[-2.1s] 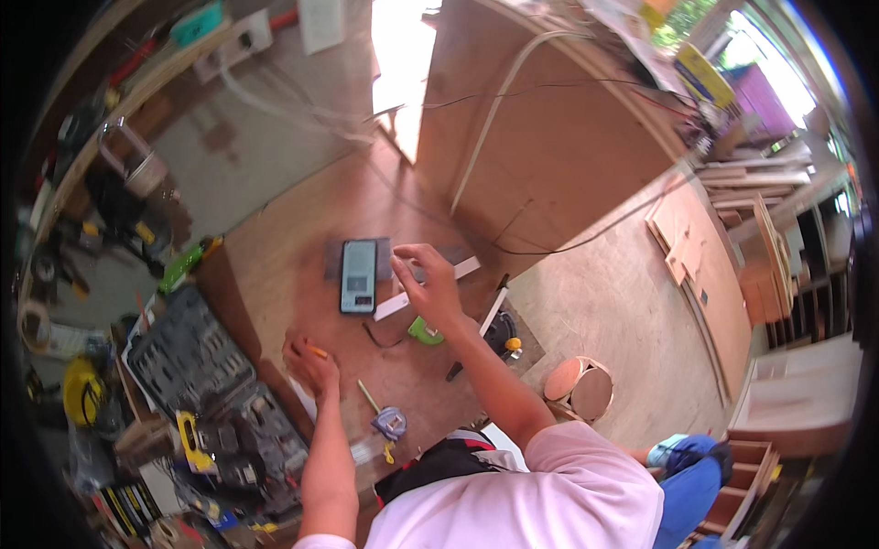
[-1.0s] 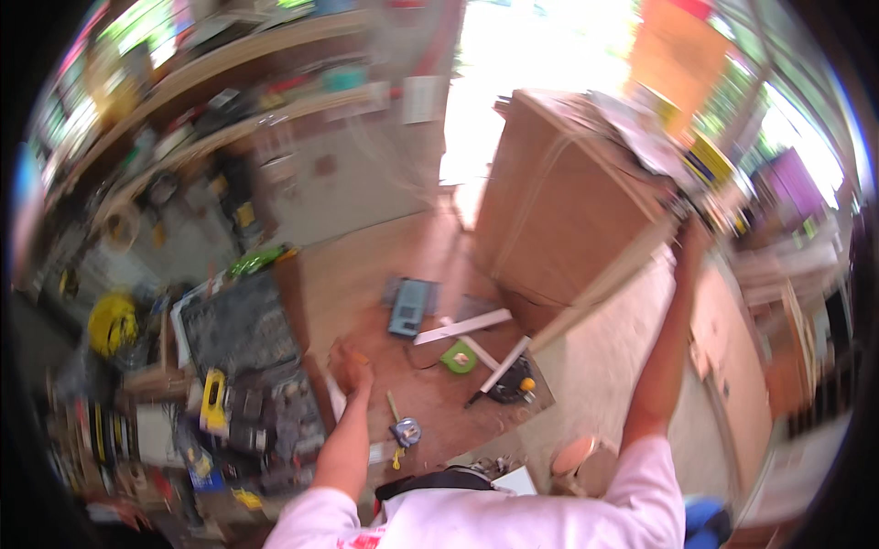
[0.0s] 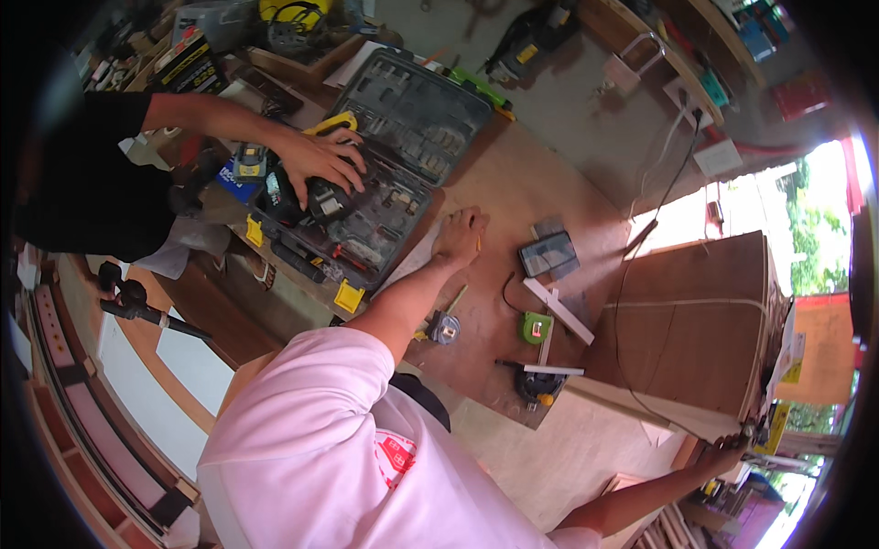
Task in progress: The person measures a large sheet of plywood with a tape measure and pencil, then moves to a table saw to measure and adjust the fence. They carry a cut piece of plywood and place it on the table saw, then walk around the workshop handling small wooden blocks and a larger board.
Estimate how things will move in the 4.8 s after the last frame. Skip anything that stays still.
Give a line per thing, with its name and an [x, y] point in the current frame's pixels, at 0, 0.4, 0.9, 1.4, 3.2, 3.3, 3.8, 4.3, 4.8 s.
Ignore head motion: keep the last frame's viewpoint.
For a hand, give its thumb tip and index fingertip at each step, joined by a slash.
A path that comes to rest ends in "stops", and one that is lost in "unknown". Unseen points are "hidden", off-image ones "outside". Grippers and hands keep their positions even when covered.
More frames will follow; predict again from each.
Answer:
orange pencil: [478, 243] [475, 244] [479, 295] [454, 332] [153, 308] [140, 340] [181, 424] [349, 479] [458, 433]
left hand: [480, 235]/[485, 219] [477, 232]/[481, 222] [488, 288]/[498, 279] [458, 335]/[472, 312] [151, 315]/[141, 298] [144, 337]/[136, 328] [177, 413]/[183, 408] [331, 475]/[331, 473] [447, 432]/[444, 428]
right hand: [746, 435]/[739, 435] [740, 444]/[737, 433] [555, 369]/[547, 367] [457, 335]/[456, 329] [155, 286]/[156, 284] [148, 311]/[151, 312] [166, 395]/[177, 399] [228, 469]/[234, 465] [336, 490]/[339, 485]

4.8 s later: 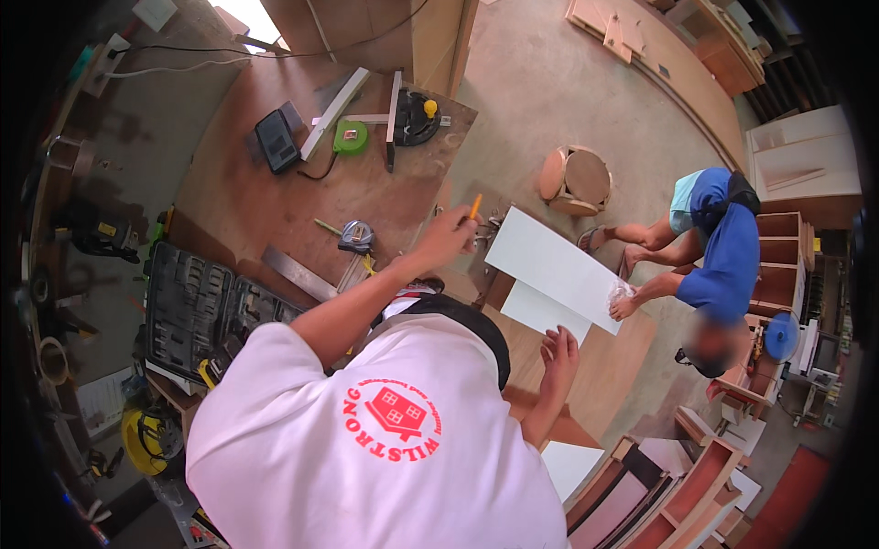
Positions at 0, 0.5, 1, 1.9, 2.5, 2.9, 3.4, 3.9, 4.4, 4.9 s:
orange pencil: [475, 207] [347, 219] [450, 200] [654, 487] [698, 469] [703, 471] [726, 431] [726, 415] [729, 398] hidden
silver tape measure with yellow blade: [356, 236] [357, 233] [453, 225] [646, 491] [690, 472] [702, 473] [729, 441] [727, 415] [735, 416] [731, 386]
left hand: [473, 221]/[473, 223] [370, 237]/[338, 223] [447, 247]/[451, 215] [648, 505]/[648, 481] [694, 478]/[691, 469] [698, 478]/[697, 469] [722, 434]/[724, 430] [725, 416]/[725, 414] [726, 402]/[726, 399] [729, 383]/[730, 381]
right hand: [563, 334]/[560, 329] [556, 294]/[555, 291] [562, 364]/[557, 358] [641, 497]/[637, 488] [683, 477]/[679, 474] [692, 489]/[690, 490] [672, 516]/[671, 515] [651, 503]/[651, 502] [693, 477]/[689, 482] [716, 442]/[716, 443]

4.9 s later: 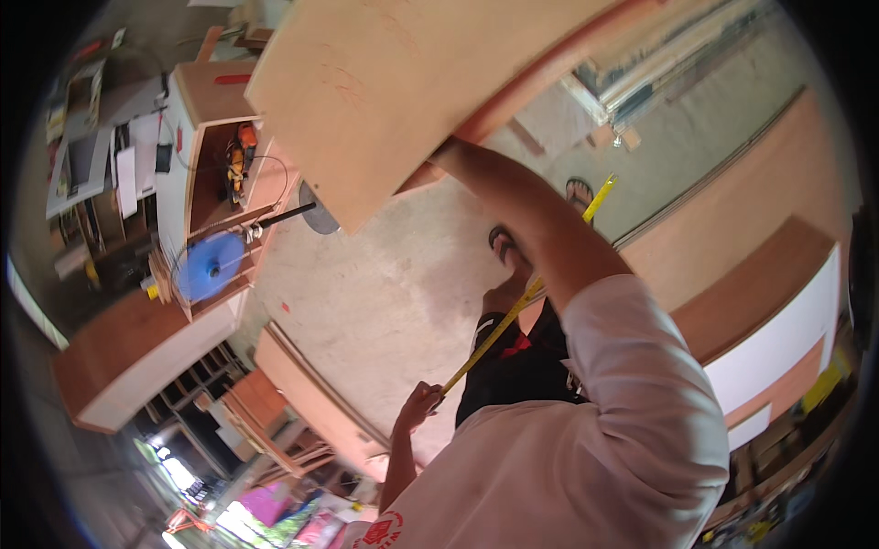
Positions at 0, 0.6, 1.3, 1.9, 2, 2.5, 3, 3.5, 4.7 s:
silver tape measure with yellow blade: [433, 399] [389, 344] [433, 284] [408, 262] [409, 258] [403, 247] [399, 239] [388, 242] hidden
left hand: [434, 395]/[429, 395] [393, 343]/[384, 343] [418, 275]/[408, 280] [378, 271]/[370, 275] [379, 268]/[372, 272] [379, 259]/[366, 267] [381, 252]/[360, 262] [381, 252]/[364, 260] [384, 245]/[370, 256]
right hand: [395, 126]/[388, 114] [584, 237]/[587, 240] [561, 155]/[556, 158] [610, 66]/[602, 74] [611, 65]/[602, 72] [610, 65]/[602, 70] [610, 62]/[601, 70] [609, 62]/[605, 68] [615, 58]/[611, 62]

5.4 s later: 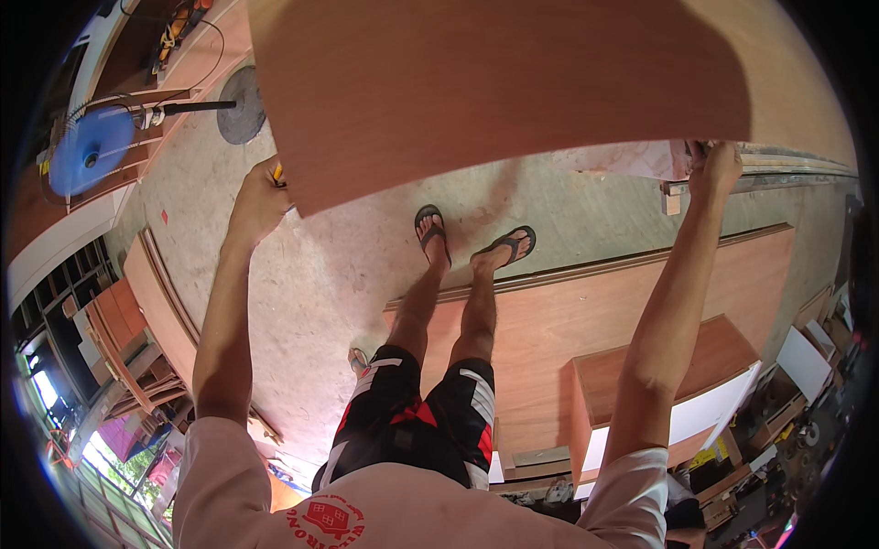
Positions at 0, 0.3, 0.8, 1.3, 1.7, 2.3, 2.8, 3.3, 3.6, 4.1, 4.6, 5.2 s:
orange pencil: [277, 172] [278, 170] [279, 168] [280, 169] [279, 168] [281, 166] [283, 168] [313, 228] [279, 348] [267, 439] [290, 441] [259, 326]
silver tape measure with yellow blade: [282, 177] [283, 179] [291, 176] [288, 186] [292, 186] [294, 188] [296, 189] [315, 236] [310, 348] [283, 439] [293, 441] [240, 340]
left hand: [312, 187]/[310, 170] [307, 188]/[310, 164] [312, 183]/[281, 184] [316, 179]/[295, 172] [316, 180]/[289, 172] [314, 182]/[279, 179] [314, 185]/[282, 185] [328, 236]/[318, 229] [310, 360]/[306, 352] [275, 443]/[278, 441] [288, 437]/[296, 437] [245, 331]/[247, 323]

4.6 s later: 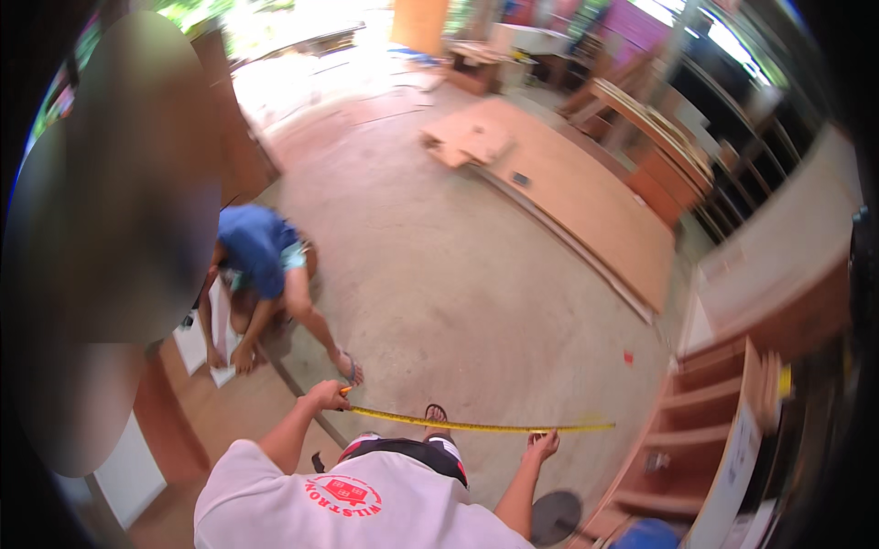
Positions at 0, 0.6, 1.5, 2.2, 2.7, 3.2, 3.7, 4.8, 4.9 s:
orange pencil: [345, 390] outside hidden hidden outside stops
silver tape measure with yellow blade: [339, 402] outside outside outside outside stops
left hand: [345, 411]/[339, 406] outside outside outside outside stops
right hand: [555, 428]/[549, 428] [309, 380]/[313, 382] outside outside stops

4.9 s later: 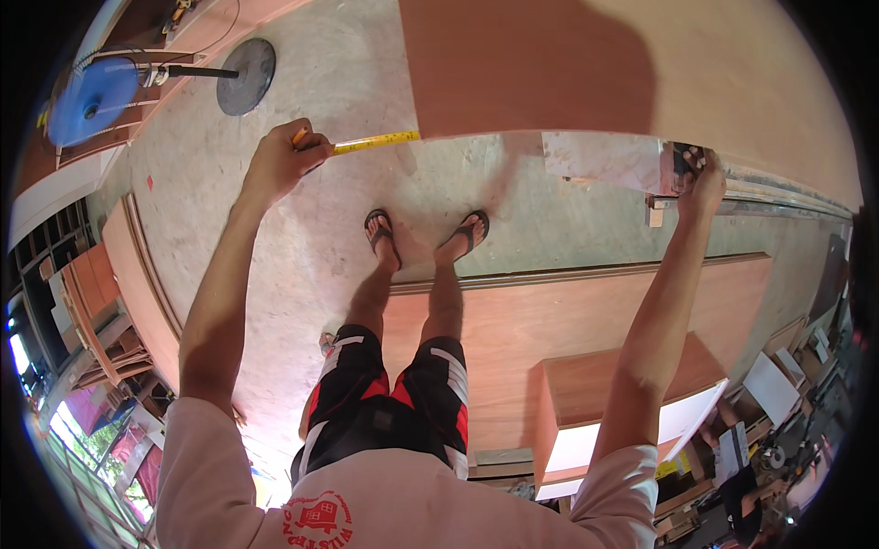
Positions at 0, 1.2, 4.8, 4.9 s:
orange pencil: [299, 136] [230, 342] hidden hidden
silver tape measure with yellow blade: [313, 152] [261, 338] [280, 525] [282, 530]
left hand: [327, 146]/[302, 155] [237, 355]/[246, 349] [282, 543]/[285, 541] [280, 533]/[284, 530]
right hand: [709, 142]/[701, 139] [299, 252]/[307, 254] [275, 525]/[276, 525] [278, 529]/[279, 528]

